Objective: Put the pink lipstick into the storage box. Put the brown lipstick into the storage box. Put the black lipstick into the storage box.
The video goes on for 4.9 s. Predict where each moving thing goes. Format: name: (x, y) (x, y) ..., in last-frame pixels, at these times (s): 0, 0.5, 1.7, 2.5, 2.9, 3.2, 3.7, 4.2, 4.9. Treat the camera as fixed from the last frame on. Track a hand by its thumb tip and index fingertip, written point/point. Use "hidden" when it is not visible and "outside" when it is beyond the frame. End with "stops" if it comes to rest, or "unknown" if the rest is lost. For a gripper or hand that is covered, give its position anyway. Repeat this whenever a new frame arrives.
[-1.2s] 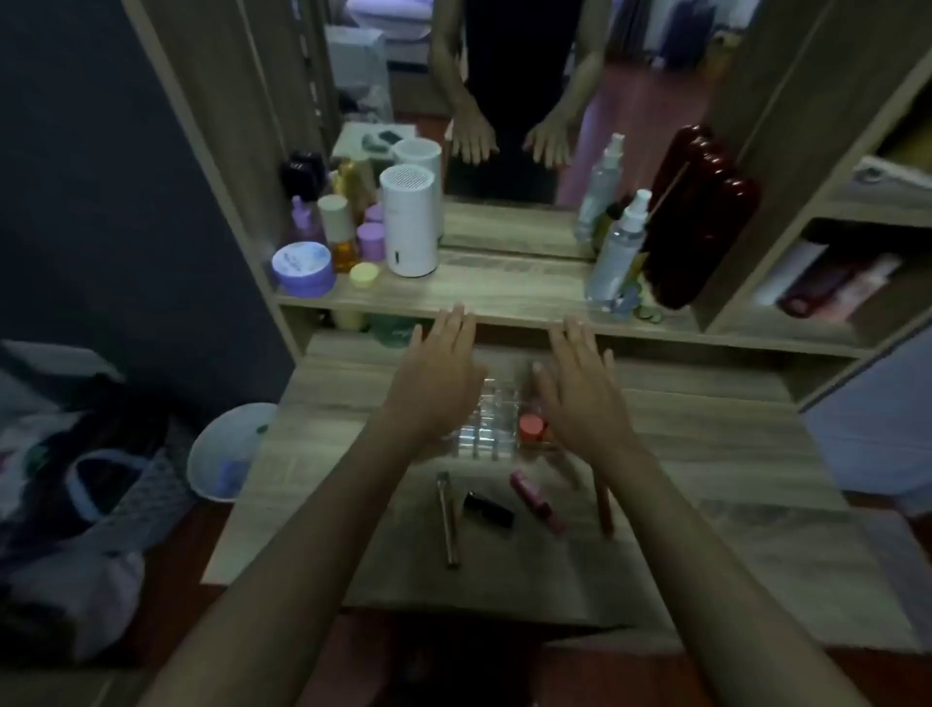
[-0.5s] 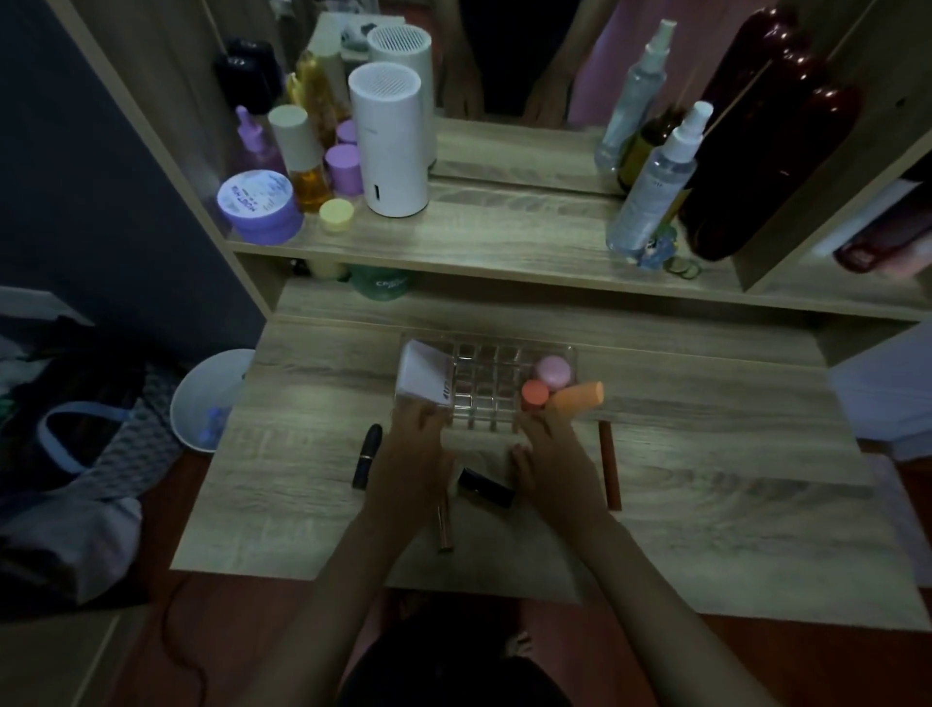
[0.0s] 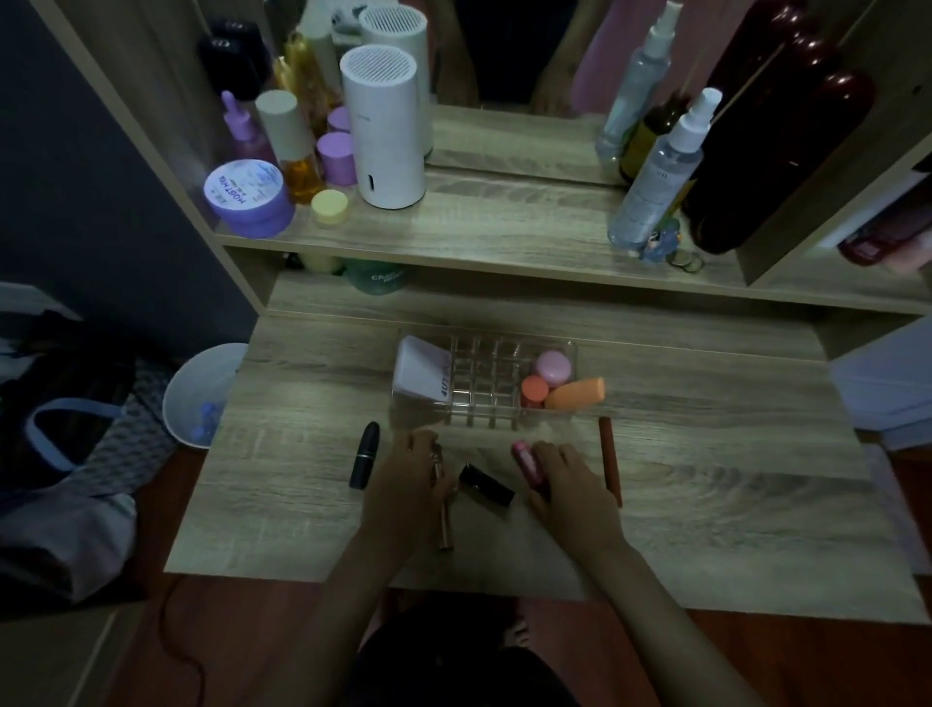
pink lipstick: (529, 465) (515, 405) (491, 334) stops
slim gold lipstick with silver cap: (443, 503) (433, 453) (469, 327) stops
slim brown lipstick: (609, 461) (609, 461) (609, 461) (574, 429) (514, 350) (510, 344) (520, 350) (520, 350) hidden
rounded black lipstick: (364, 455) (364, 455) hidden hidden (367, 448) (368, 445) (417, 407) (449, 346) (462, 357)
square black lipstick: (486, 485) (486, 485) (486, 485) (486, 485) (486, 485) (486, 485) (486, 485) (493, 470) (492, 361)
left hand: (455, 471)/(438, 435) (435, 442)/(441, 425) (464, 336)/(473, 317) (396, 382)/(375, 347) (378, 456)/(350, 417) (375, 445)/(355, 409) (426, 415)/(424, 390) (455, 362)/(447, 336) (456, 372)/(461, 352)
right hand: (526, 480)/(531, 448) (535, 397)/(526, 391) (646, 385)/(644, 363) (576, 439)/(575, 433) (527, 355)/(524, 345) (516, 346)/(513, 343) (484, 468)/(486, 433) (503, 489)/(505, 456) (497, 362)/(488, 350)

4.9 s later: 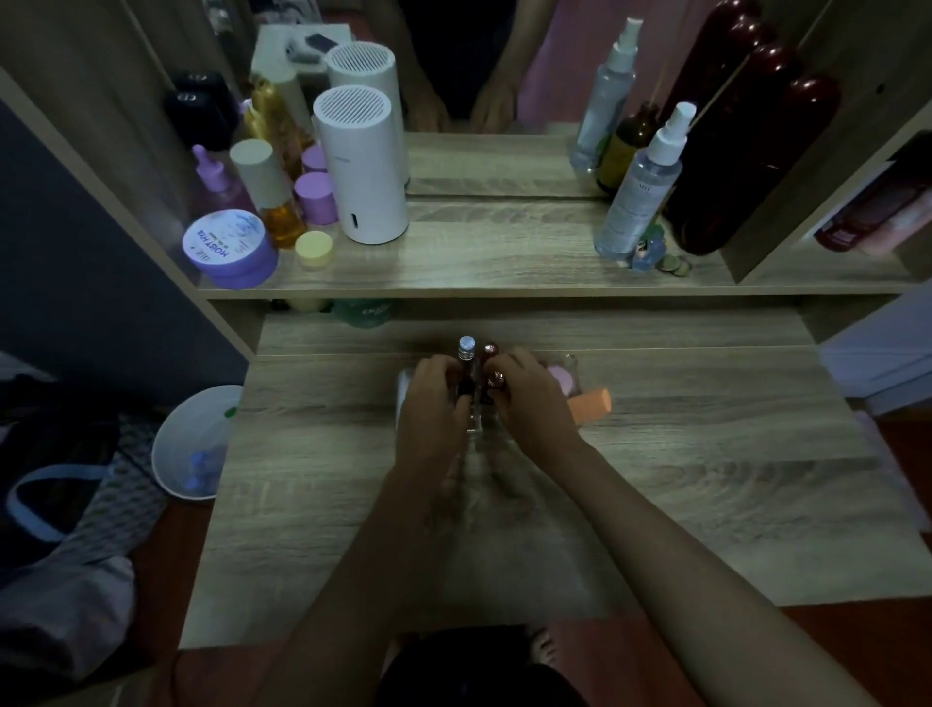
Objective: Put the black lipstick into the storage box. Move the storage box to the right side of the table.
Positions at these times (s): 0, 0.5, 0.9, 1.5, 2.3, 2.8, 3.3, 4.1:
slim brown lipstick: hidden hidden (521, 369) (522, 346) (518, 354) stops
left hand: (460, 400)/(463, 379) (483, 344)/(487, 318) (492, 355)/(494, 334) (494, 354)/(493, 341) (464, 359)/(472, 339) (469, 353)/(472, 335) (400, 342)/(391, 325) (330, 392)/(386, 408)
right hand: (500, 386)/(490, 374) (493, 389)/(486, 366) (516, 376)/(535, 340) (517, 353)/(518, 342) (491, 389)/(490, 368) (498, 384)/(489, 376) (585, 340)/(582, 345) (636, 385)/(586, 399)

